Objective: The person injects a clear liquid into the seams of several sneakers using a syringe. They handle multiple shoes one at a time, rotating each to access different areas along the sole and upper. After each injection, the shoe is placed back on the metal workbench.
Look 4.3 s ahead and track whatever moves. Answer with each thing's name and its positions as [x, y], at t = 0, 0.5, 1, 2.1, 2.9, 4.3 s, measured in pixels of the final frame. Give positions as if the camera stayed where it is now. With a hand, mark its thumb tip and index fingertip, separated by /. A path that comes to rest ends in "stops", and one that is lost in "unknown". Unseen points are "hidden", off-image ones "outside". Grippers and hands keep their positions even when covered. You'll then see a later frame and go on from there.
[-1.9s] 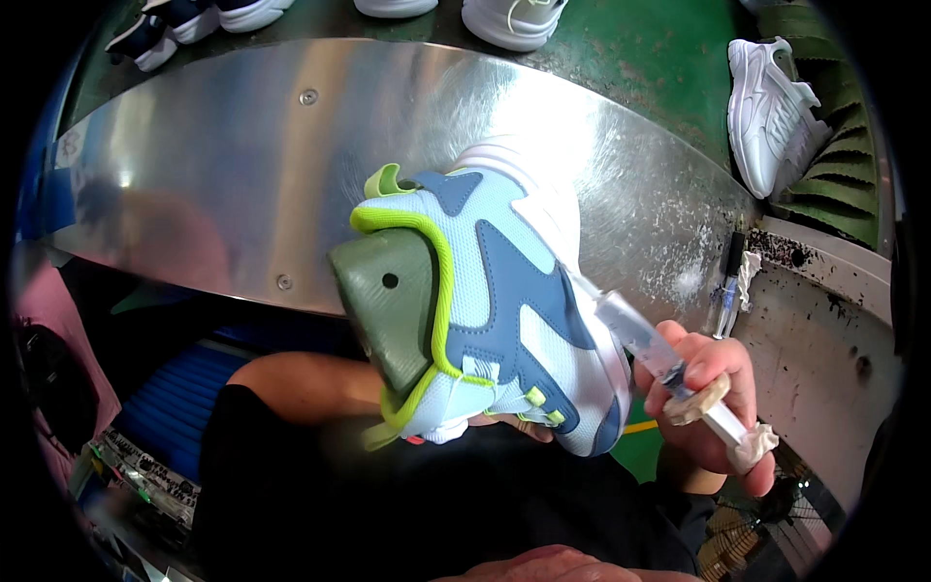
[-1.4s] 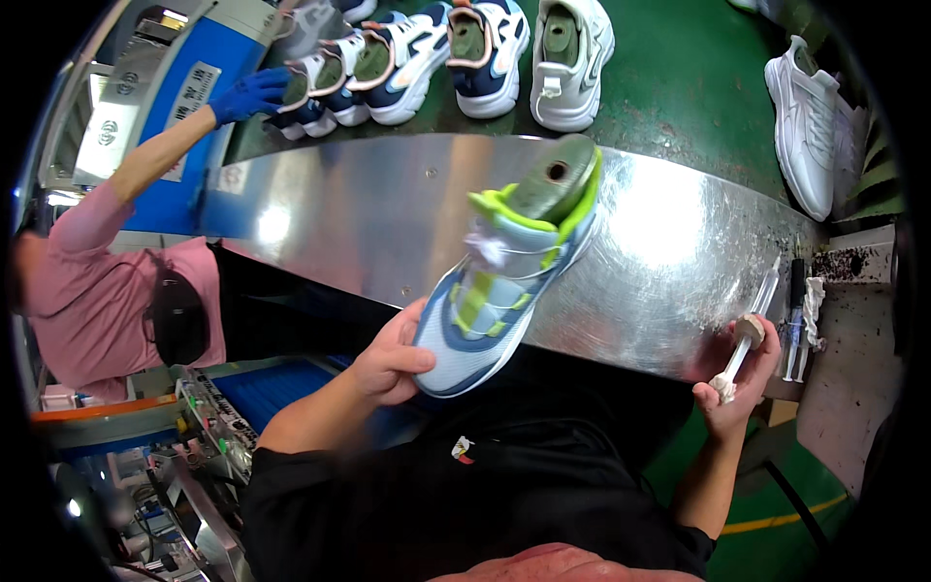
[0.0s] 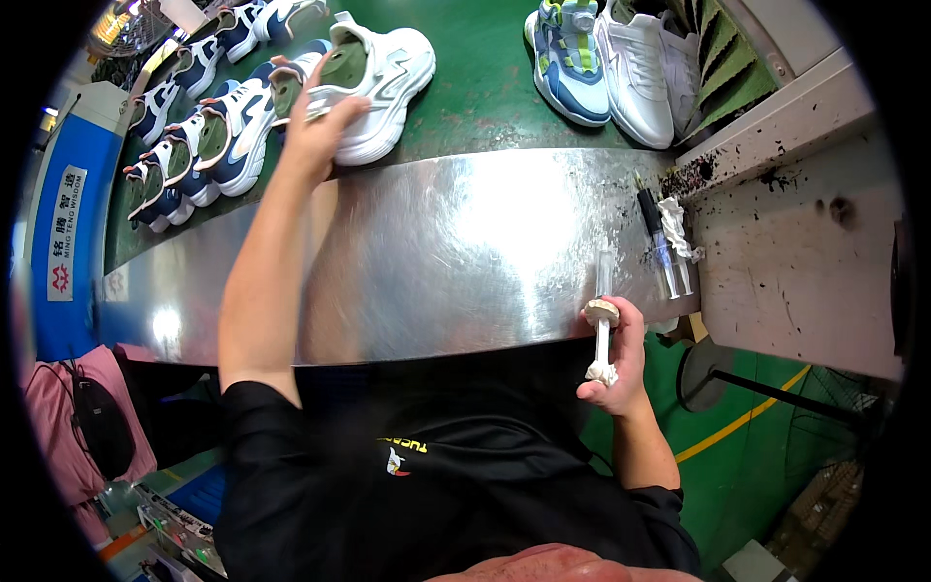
syringe of clear liquid with padded plunger: [604, 303] [595, 325] [601, 332] [365, 283] [404, 282] [467, 319]
white sneaker: [371, 90] [375, 244] [385, 241] [222, 311] [227, 305] [340, 277]
left hand: [362, 107]/[339, 67] [337, 339]/[298, 247] [355, 133]/[359, 148] [276, 308]/[266, 179] [269, 295]/[260, 173] [252, 205]/[294, 183]
right hand: [572, 394]/[603, 299] [565, 411]/[594, 322] [572, 411]/[606, 322] [667, 579]/[317, 250] [734, 554]/[368, 280] [619, 432]/[492, 317]

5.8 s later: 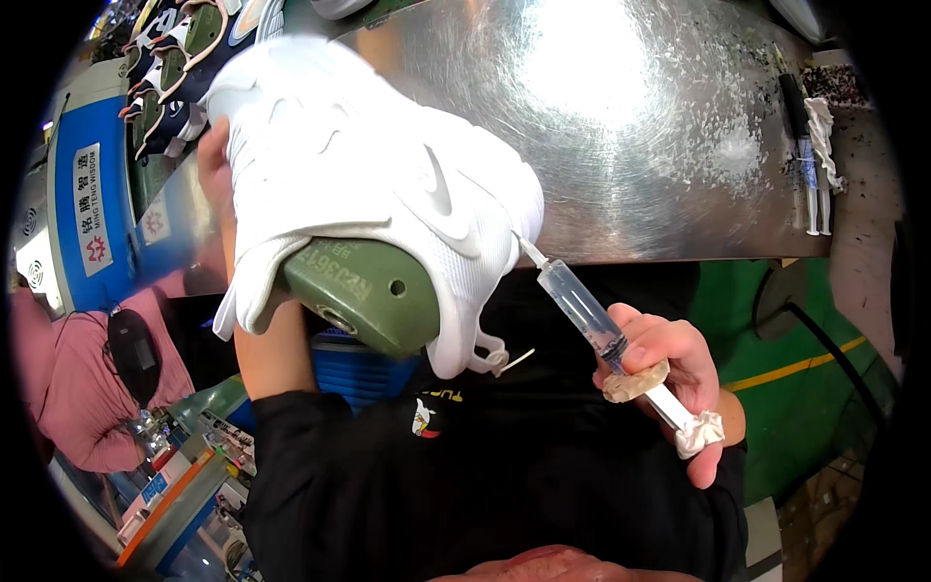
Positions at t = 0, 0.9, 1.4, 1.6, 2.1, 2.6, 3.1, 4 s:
syringe of clear liquid with padded plunger: [604, 338] [543, 321] [515, 334] [516, 366] [620, 515] [715, 505] [669, 467] [740, 174]
white sneaker: [378, 204] [385, 247] [385, 241] [385, 235] [423, 231] [491, 193] [511, 160] [405, 175]
left hand: [217, 124]/[288, 86] [316, 372]/[336, 312] [393, 398]/[437, 319] [408, 396]/[469, 310] [478, 382]/[520, 323] [574, 328]/[637, 271] [612, 279]/[651, 228] [380, 340]/[402, 223]
right hand: [717, 496]/[630, 350] [591, 493]/[551, 342] [579, 547]/[509, 352] [593, 576]/[520, 390] outside/[607, 557] outside/[695, 560] [570, 564]/[632, 493] [651, 261]/[735, 166]

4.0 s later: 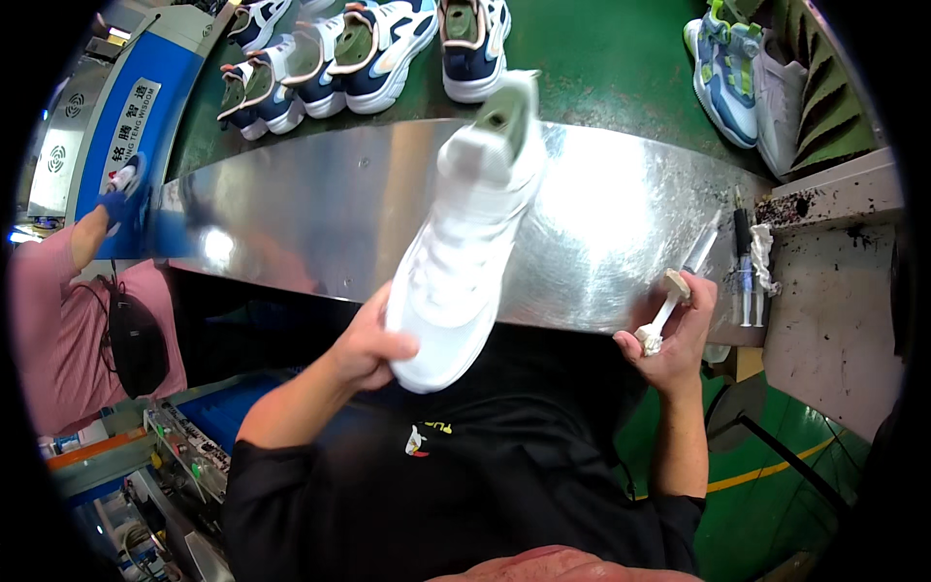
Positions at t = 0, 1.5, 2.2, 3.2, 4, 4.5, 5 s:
syringe of clear liquid with padded plunger: [684, 279] [680, 329] [678, 326] [574, 232] [606, 251] [611, 276] [603, 311]
white sneaker: [465, 240] [685, 73] stops
navy and white sneaker with blue toe: [474, 44] [484, 181] [421, 190] [286, 191] [390, 171] [436, 177] [451, 193]
left hand: [420, 346]/[445, 274] [395, 204]/[384, 132] [401, 122]/[430, 77] [404, 243]/[435, 115] [393, 161]/[433, 106] [386, 134]/[436, 109] [384, 117]/[436, 105]
right hand: [613, 335]/[681, 274] [619, 401]/[683, 320] [724, 510]/[692, 309] unknown

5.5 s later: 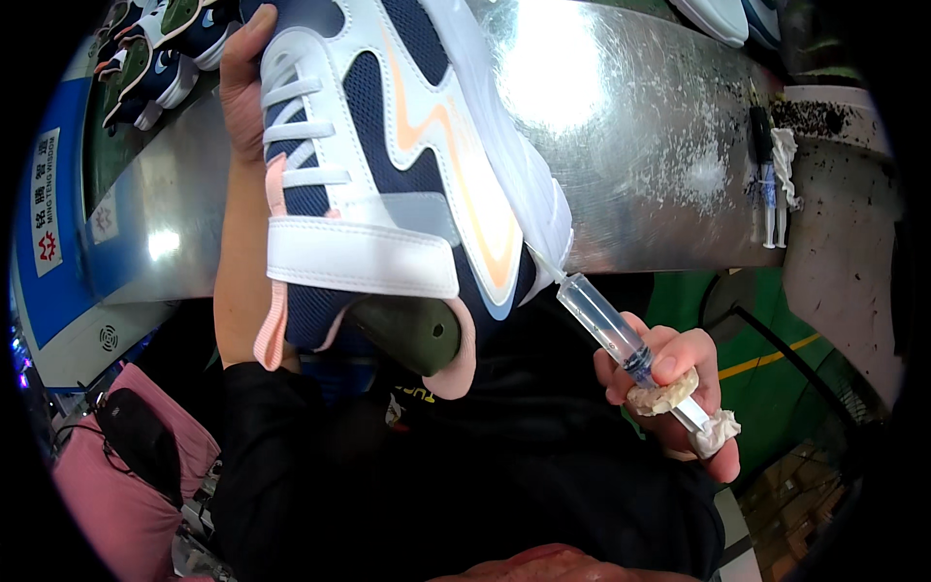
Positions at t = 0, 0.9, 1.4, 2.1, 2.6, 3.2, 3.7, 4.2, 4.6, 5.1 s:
syringe of clear liquid with padded plunger: [630, 354] [601, 336] [558, 315] [555, 333] [539, 356] [593, 452] [681, 499] [680, 461] [651, 435] [677, 455]
navy and white sneaker with blue toe: [407, 182] [364, 213] [347, 235] [380, 250] [377, 244] [385, 253] [460, 237] [508, 196] [500, 164] [496, 162]
left hand: [254, 11]/outside [207, 157]/[265, 135] [229, 309]/[256, 275] [364, 398]/[383, 308] [399, 413]/[443, 317] [421, 393]/[478, 327] [531, 368]/[577, 321] [610, 305]/[639, 250] [622, 288]/[662, 251] [592, 302]/[643, 259]
right hand: [730, 485]/[669, 371] [679, 484]/[618, 345] [606, 477]/[563, 328] [611, 507]/[559, 356] [605, 537]/[545, 388] [663, 580]/[598, 478] outside/[678, 546] [600, 580]/[654, 492] [571, 500]/[620, 456] [578, 509]/[649, 476]

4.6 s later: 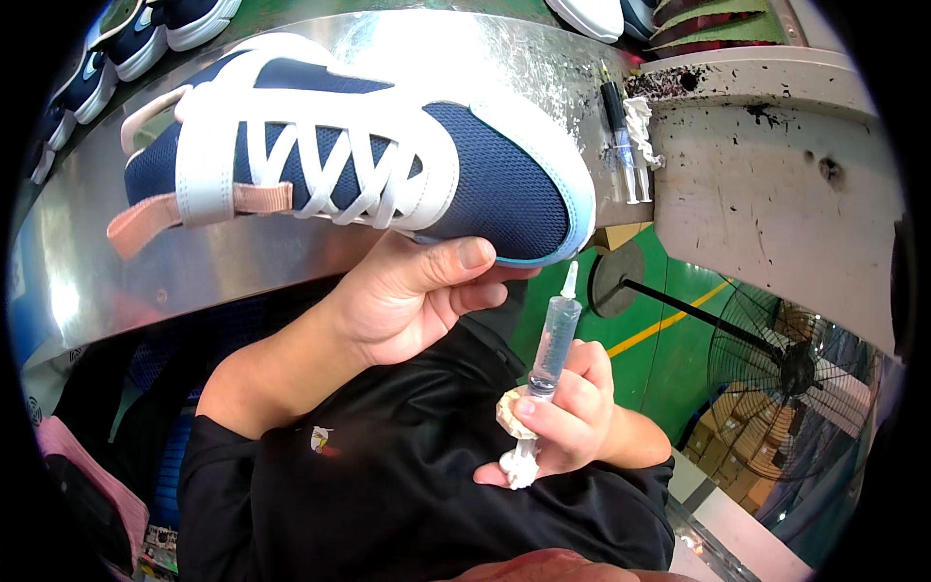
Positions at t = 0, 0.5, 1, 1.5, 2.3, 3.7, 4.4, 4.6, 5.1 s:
syringe of clear liquid with padded plunger: [544, 378] [577, 390] [543, 158] [548, 153] [547, 183] [624, 27] outside [414, 37] [430, 112]
navy and white sneaker with blue toe: [356, 157] [352, 154] [318, 82] outside stops
navy and white sneaker with blue toe: [196, 17] [196, 17] [196, 17] [196, 17] [233, 85] [148, 163] [148, 163] [136, 155] [160, 129]
left hand: [472, 240]/[510, 207] [446, 258]/[493, 218] [276, 202]/[286, 131] [230, 25]/[208, 9] [246, 234]/[173, 132] [107, 161]/[146, 2] [93, 177]/[151, 7] [105, 152]/[128, 7] [91, 90]/[155, 5]
right hand: [487, 463]/[516, 401] [498, 470]/[553, 413] [474, 228]/[545, 152] [474, 236]/[545, 149] [494, 282]/[546, 180] unknown

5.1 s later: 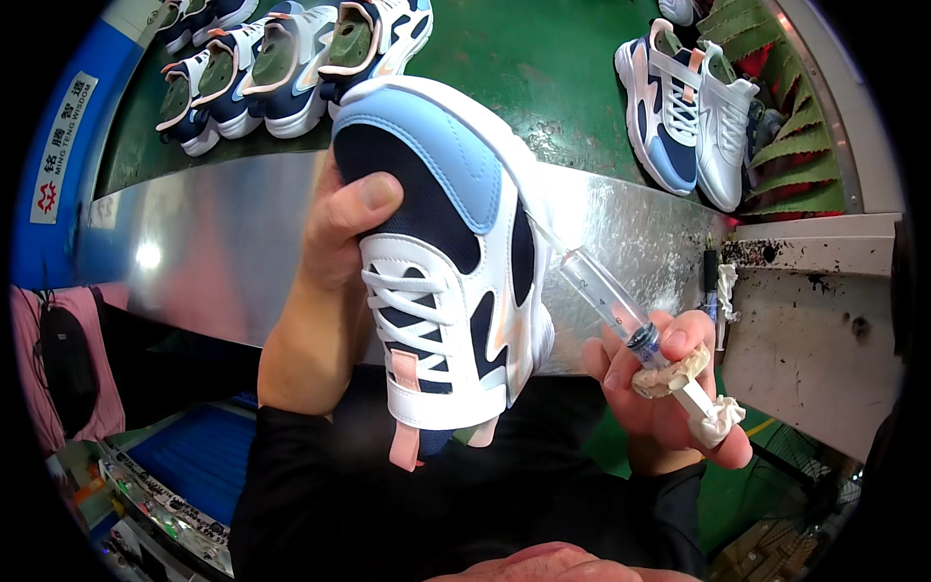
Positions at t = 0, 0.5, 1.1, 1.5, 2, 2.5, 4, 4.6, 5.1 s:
syringe of clear liquid with padded plunger: [636, 335] [611, 346] [593, 402] [587, 406] [574, 402] [541, 382] [597, 488] [651, 498] [617, 482]
navy and white sneaker with blue toe: [448, 262] [452, 256] [440, 285] [437, 287] [409, 287] [353, 304] [431, 337] [510, 331] [526, 308]
left hand: [376, 184]/[419, 113] [345, 147]/[409, 122] [353, 116]/[403, 107] [349, 115]/[405, 108] [303, 161]/[353, 160] [243, 339]/[228, 289] [470, 465]/[498, 431] [562, 406]/[583, 366] [585, 383]/[601, 348]
right hand: [754, 467]/[672, 336] [722, 462]/[637, 351] [685, 484]/[619, 411] [674, 479]/[612, 413] [644, 493]/[586, 410] [579, 497]/[547, 395] [654, 568]/[600, 505] outside/[649, 520] [563, 550]/[599, 494]

